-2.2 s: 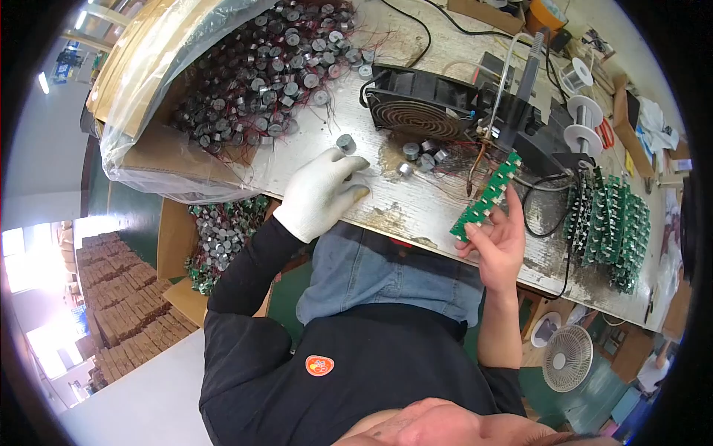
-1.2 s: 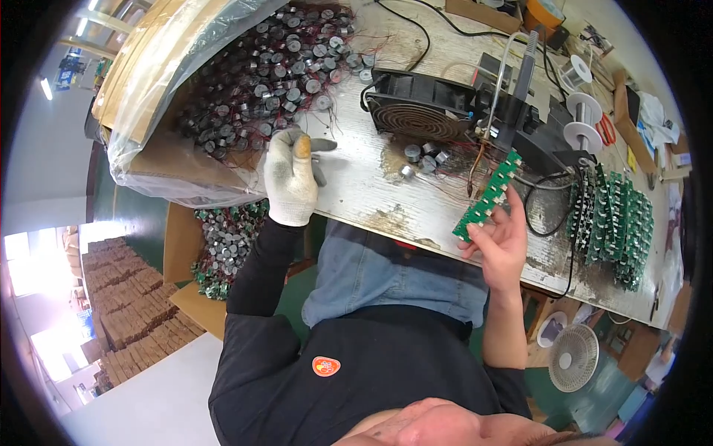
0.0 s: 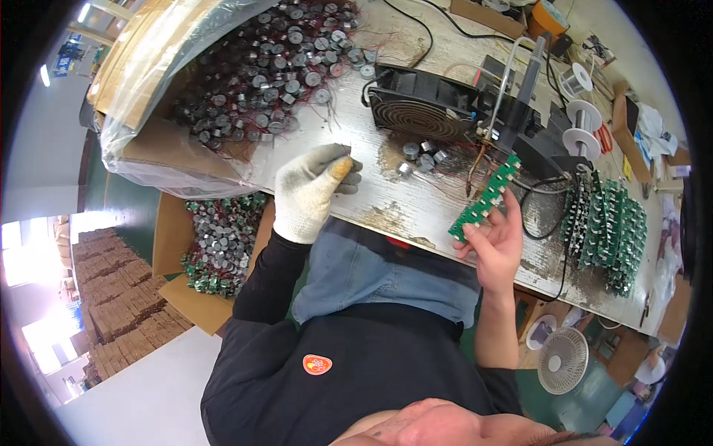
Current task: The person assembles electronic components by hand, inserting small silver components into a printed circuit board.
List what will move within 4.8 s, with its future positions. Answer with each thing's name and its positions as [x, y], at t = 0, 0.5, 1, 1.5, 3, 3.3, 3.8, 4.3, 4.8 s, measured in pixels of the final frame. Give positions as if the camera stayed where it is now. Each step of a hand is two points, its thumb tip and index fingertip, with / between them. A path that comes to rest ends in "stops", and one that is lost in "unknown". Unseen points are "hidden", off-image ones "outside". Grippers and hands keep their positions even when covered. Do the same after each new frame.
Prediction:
round silver wired component: hidden [390, 180] [412, 173] [434, 166] [434, 168] [432, 166] [404, 173] stops
left hand: [346, 161]/[346, 149] [434, 212]/[429, 209] [448, 218]/[440, 222] [449, 214]/[439, 218] [449, 212]/[444, 218] [445, 210]/[440, 215] [315, 131]/[309, 115] [341, 113]/[350, 103] [348, 119]/[340, 112]

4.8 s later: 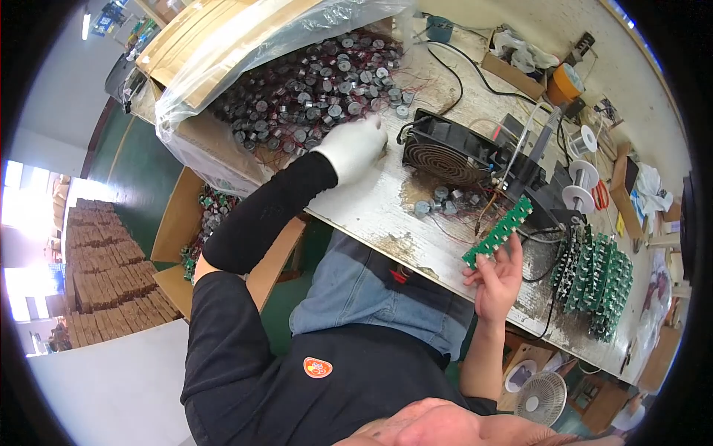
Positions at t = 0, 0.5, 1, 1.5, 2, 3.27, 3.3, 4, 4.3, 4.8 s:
round silver wired component: hidden hidden hidden hidden hidden [399, 207] [401, 208] [420, 206] [423, 205] [426, 206]
left hand: [377, 151]/[371, 142] [355, 157]/[362, 140] [364, 126]/[366, 126] [359, 111]/[357, 106] [319, 145]/[319, 143] [430, 242]/[426, 234] [433, 243]/[428, 237] [453, 247]/[451, 250] stops

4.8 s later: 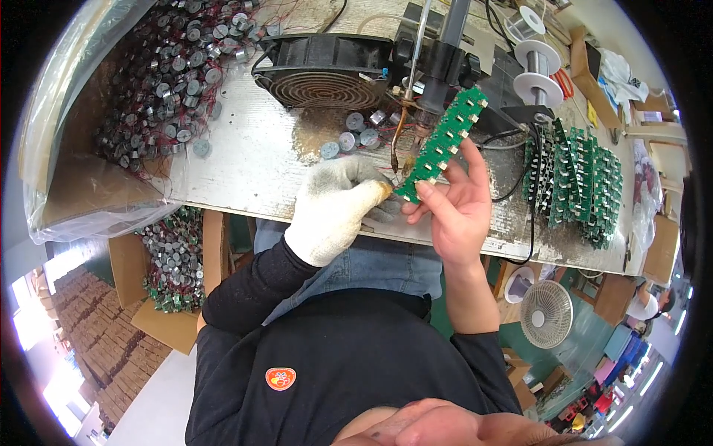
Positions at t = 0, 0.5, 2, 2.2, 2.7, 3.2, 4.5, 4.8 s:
green circuit board strip: [442, 145] [440, 147] [443, 245] [411, 294] [257, 259] [215, 145] [182, 135] [192, 127]
round silver wired component: [330, 151] [330, 150] [371, 205] hidden hidden hidden hidden hidden
left hand: [380, 186]/[384, 190] [382, 193]/[384, 198] [389, 253]/[393, 225] [406, 277]/[419, 259] [296, 275]/[287, 238] [228, 155]/[248, 142] [178, 151]/[184, 129] [172, 147]/[185, 126]
right hand: [424, 188]/[457, 134] [423, 191]/[453, 137] [425, 289]/[450, 228] [399, 332]/[426, 288] [332, 246]/[323, 237] [284, 120]/[265, 136] [188, 124]/[186, 125] [196, 114]/[195, 125]

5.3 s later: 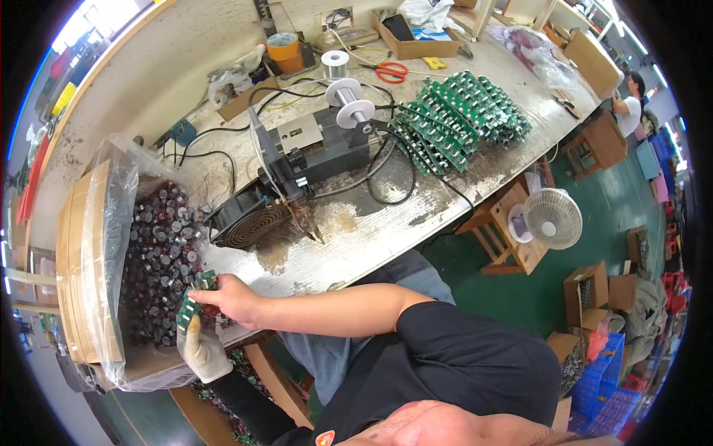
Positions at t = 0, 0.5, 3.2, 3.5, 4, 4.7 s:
round silver wired component: hidden hidden hidden hidden [231, 312] [265, 278]
left hand: [191, 318]/[188, 302] [192, 320]/[188, 306] [245, 402]/[242, 400] [230, 298]/[212, 304] [213, 303]/[210, 305] [261, 281]/[259, 276]
right hand: [190, 292]/[191, 298] [194, 298]/[198, 299] [329, 367]/[323, 363] [348, 351]/[341, 345] [459, 173]/[459, 164] [485, 111]/[486, 103]

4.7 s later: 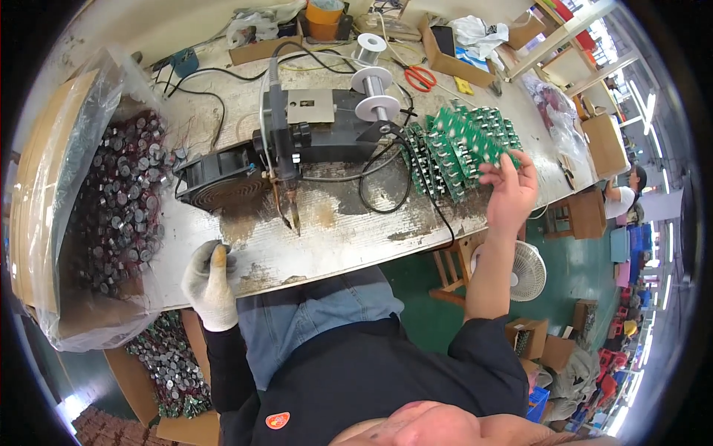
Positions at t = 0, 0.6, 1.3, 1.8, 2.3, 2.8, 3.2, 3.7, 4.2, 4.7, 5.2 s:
green circuit board strip: [486, 146] [395, 215] [326, 269] [323, 268] [323, 268] [323, 269] [322, 268] [323, 270] [323, 269] [324, 270] [330, 259]
round silver wired component: [226, 250] [228, 254] [250, 251] [252, 245] [251, 246] [251, 247] [249, 248] [251, 247] [252, 246] [253, 245] [256, 228]
left hand: [220, 251]/[219, 244] [263, 248]/[266, 243] [299, 251]/[300, 252] [299, 247]/[299, 250] [298, 246]/[299, 249] [299, 243]/[300, 248] [298, 240]/[300, 244] [299, 241]/[300, 246] [297, 239]/[302, 244] [299, 239]/[302, 246] [276, 246]/[267, 233]
right hand: [506, 158]/[509, 151] [396, 212]/[400, 190] [326, 254]/[318, 232] [324, 253]/[318, 230] [324, 253]/[318, 232] [323, 262]/[317, 231] [322, 263]/[316, 234] [324, 264]/[317, 235] [323, 261]/[317, 232] [325, 263]/[318, 234] [329, 256]/[330, 217]

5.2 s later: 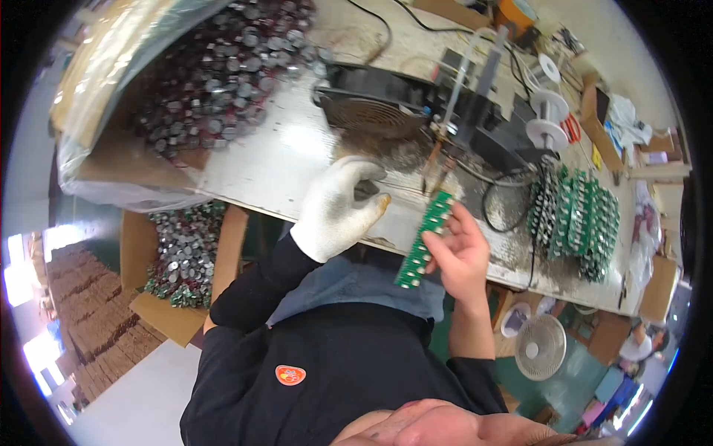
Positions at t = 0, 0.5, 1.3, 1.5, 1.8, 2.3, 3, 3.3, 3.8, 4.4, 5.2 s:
green circuit board strip: [424, 240] [439, 222] [440, 222] [440, 223] [441, 221] [441, 221] [439, 223] [441, 222] [443, 224] [433, 221] [422, 234]
round silver wired component: [371, 169] [382, 156] stops
round silver wired component: hidden hidden hidden hidden hidden hidden hidden hidden [248, 137] [309, 161] [366, 185]
left hand: [387, 198]/[383, 180] [283, 114]/[259, 107] [300, 126]/[283, 106] [292, 145]/[289, 127] [221, 89]/[221, 77] [297, 133]/[292, 122] [266, 117]/[260, 108] [227, 89]/[221, 86] [239, 106]/[244, 99] [359, 181]/[361, 178] [409, 212]/[405, 211]
right hand: [428, 237]/[446, 201] [439, 221]/[459, 187] [441, 223]/[458, 190] [441, 224]/[458, 190] [442, 220]/[458, 189] [441, 223]/[458, 188] [440, 224]/[459, 188] [440, 224]/[459, 188] [443, 226]/[463, 191] [432, 229]/[459, 187] [421, 247]/[447, 197]

